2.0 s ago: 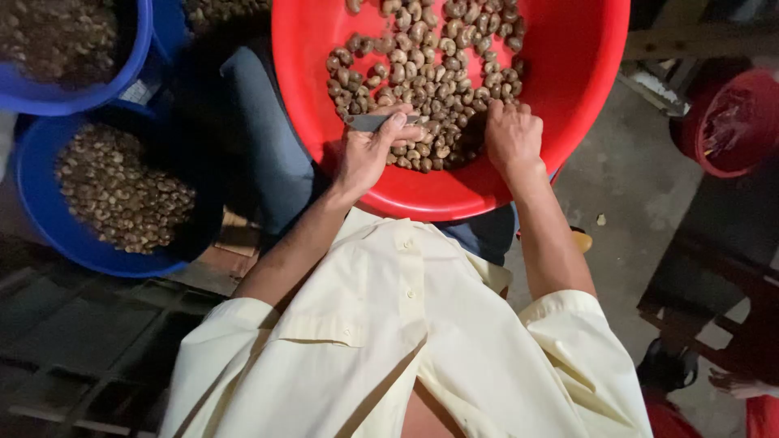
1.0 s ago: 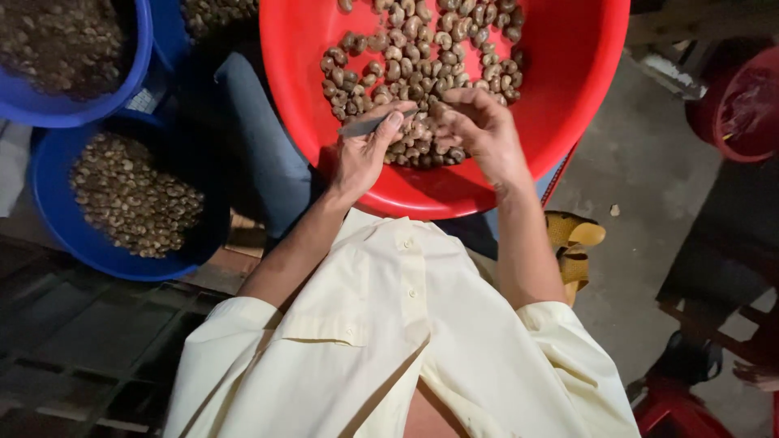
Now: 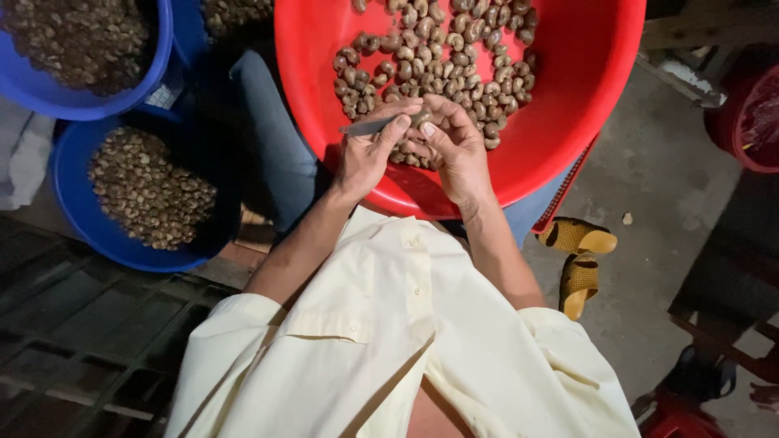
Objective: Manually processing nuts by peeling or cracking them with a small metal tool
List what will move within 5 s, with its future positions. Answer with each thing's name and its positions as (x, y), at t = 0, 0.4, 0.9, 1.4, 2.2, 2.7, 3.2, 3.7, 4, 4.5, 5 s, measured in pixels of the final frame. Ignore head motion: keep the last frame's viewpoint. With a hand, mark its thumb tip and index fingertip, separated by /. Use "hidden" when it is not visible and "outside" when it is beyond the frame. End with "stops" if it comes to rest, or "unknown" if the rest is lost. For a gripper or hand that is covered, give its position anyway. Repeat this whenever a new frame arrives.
left hand: (406, 120)/(418, 112) (401, 118)/(416, 108) (399, 117)/(414, 106) (406, 124)/(420, 115) (402, 113)/(415, 103) (392, 109)/(405, 97) (393, 111)/(406, 99) (407, 122)/(418, 110) (402, 120)/(416, 106) (401, 121)/(413, 110) (406, 125)/(417, 114)
right hand: (427, 125)/(429, 98) (427, 125)/(439, 102) (414, 130)/(430, 112) (433, 124)/(424, 131) (630, 157)/(632, 158) (459, 130)/(461, 108) (419, 131)/(423, 122) (428, 127)/(431, 107) (425, 129)/(431, 109) (417, 133)/(428, 116) (431, 127)/(420, 131)

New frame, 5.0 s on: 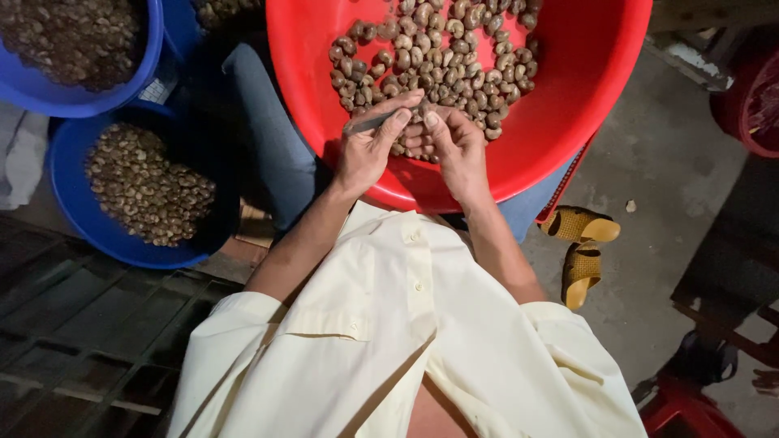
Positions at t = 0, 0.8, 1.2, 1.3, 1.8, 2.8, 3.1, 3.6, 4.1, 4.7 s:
brown cashew nut: (426, 109) (554, 106) hidden hidden hidden hidden hidden hidden hidden hidden
right hand: (433, 116)/(422, 120) (559, 116)/(543, 102) (638, 156)/(632, 147) (635, 150)/(646, 139) (449, 118)/(446, 108) (428, 111)/(420, 105) (431, 108)/(431, 102) (425, 115)/(430, 114) (426, 117)/(430, 114) (431, 119)/(422, 96)

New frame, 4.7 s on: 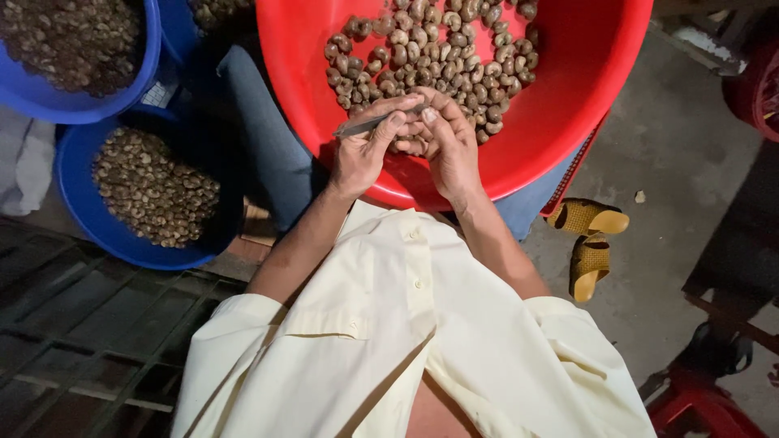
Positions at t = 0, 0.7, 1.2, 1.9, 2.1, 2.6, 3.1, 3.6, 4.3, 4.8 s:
small flat metal knife: (369, 124) (371, 120) (369, 115) (372, 105) (372, 105) (368, 103) (362, 103) (378, 116) (371, 118) (372, 123)
brown cashew nut: (422, 107) (419, 105) (421, 99) (591, 94) hidden hidden hidden hidden hidden hidden
left hand: (401, 112)/(416, 101) (400, 115)/(410, 98) (396, 105)/(408, 89) (396, 95)/(410, 84) (396, 99)/(405, 85) (389, 93)/(402, 78) (384, 96)/(393, 78) (406, 113)/(416, 97) (402, 108)/(415, 98) (404, 116)/(414, 101)
right hand: (429, 111)/(420, 89) (427, 114)/(419, 89) (430, 111)/(424, 91) (578, 104)/(598, 85) (653, 133)/(651, 129) (590, 107)/(602, 91) (412, 115)/(407, 93) (427, 117)/(419, 97) (426, 114)/(430, 101) (440, 109)/(432, 93)

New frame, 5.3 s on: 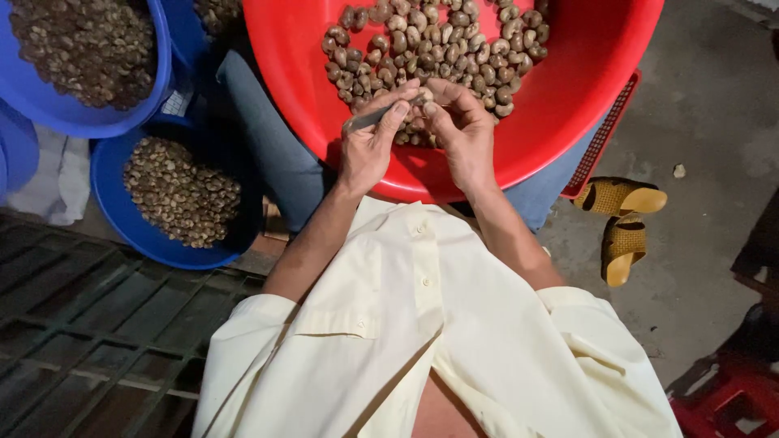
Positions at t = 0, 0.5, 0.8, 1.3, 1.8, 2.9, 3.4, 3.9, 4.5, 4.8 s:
brown cashew nut: (422, 96) (438, 100) (664, 87) hidden hidden hidden hidden hidden hidden hidden
left hand: (402, 110)/(414, 93) (400, 105)/(411, 88) (398, 94)/(410, 81) (402, 100)/(412, 84) (400, 106)/(409, 88) (404, 114)/(414, 98) (400, 115)/(410, 98) (395, 111)/(407, 92) (400, 114)/(410, 97) (401, 118)/(412, 99)
right hand: (430, 110)/(431, 85) (436, 111)/(438, 92) (656, 95)/(683, 76) (647, 120)/(674, 106) (479, 110)/(488, 89) (427, 119)/(431, 94) (429, 118)/(431, 101) (428, 121)/(433, 100) stops

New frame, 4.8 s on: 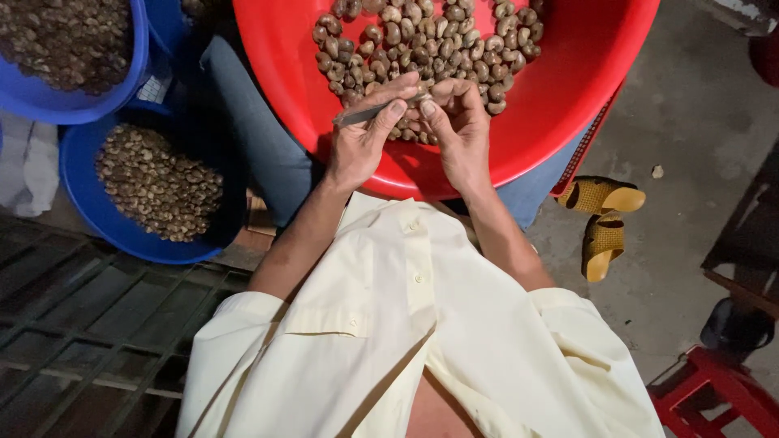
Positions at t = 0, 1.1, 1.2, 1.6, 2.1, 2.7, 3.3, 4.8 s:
small flat metal knife: (368, 113) (371, 102) (374, 100) (373, 99) (370, 100) (368, 108) stops
brown cashew nut: (425, 95) (493, 89) (593, 82) hidden hidden hidden hidden hidden
left hand: (398, 108)/(410, 89) (401, 95)/(414, 80) (399, 93)/(411, 78) (400, 91)/(409, 77) (395, 94)/(405, 79) (397, 101)/(410, 87) stops
right hand: (427, 107)/(436, 91) (477, 96)/(490, 78) (571, 90)/(600, 71) (642, 120)/(665, 115) (503, 70)/(520, 41) (441, 101)/(443, 90) (427, 111)/(429, 96) (431, 107)/(424, 83)

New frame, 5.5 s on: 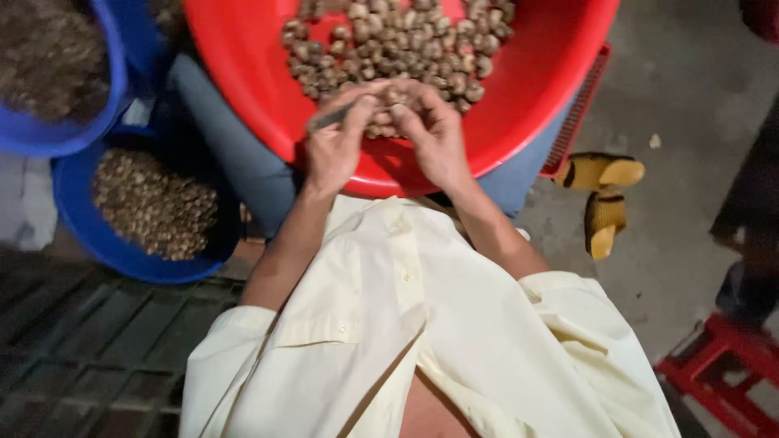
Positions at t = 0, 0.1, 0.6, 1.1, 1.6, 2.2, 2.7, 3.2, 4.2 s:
small flat metal knife: (335, 116) (339, 112) (347, 108) (349, 102) (348, 107) (350, 117) (347, 120) stops
brown cashew nut: hidden hidden hidden hidden (423, 87) (403, 100) (405, 97) (402, 101) (402, 93)
left hand: (367, 104)/(378, 90) (370, 102)/(384, 89) (372, 98)/(387, 87) (373, 91)/(388, 82) (375, 97)/(389, 82) (382, 112)/(394, 90) (380, 111)/(392, 94) (380, 108)/(389, 91) (378, 107)/(386, 86)
right hand: (399, 112)/(393, 91) (409, 108)/(403, 81) (634, 94)/(634, 82) (472, 78)/(478, 42) (426, 97)/(422, 87) (407, 110)/(403, 80) (410, 108)/(399, 82) (405, 118)/(406, 81) (410, 104)/(398, 86)

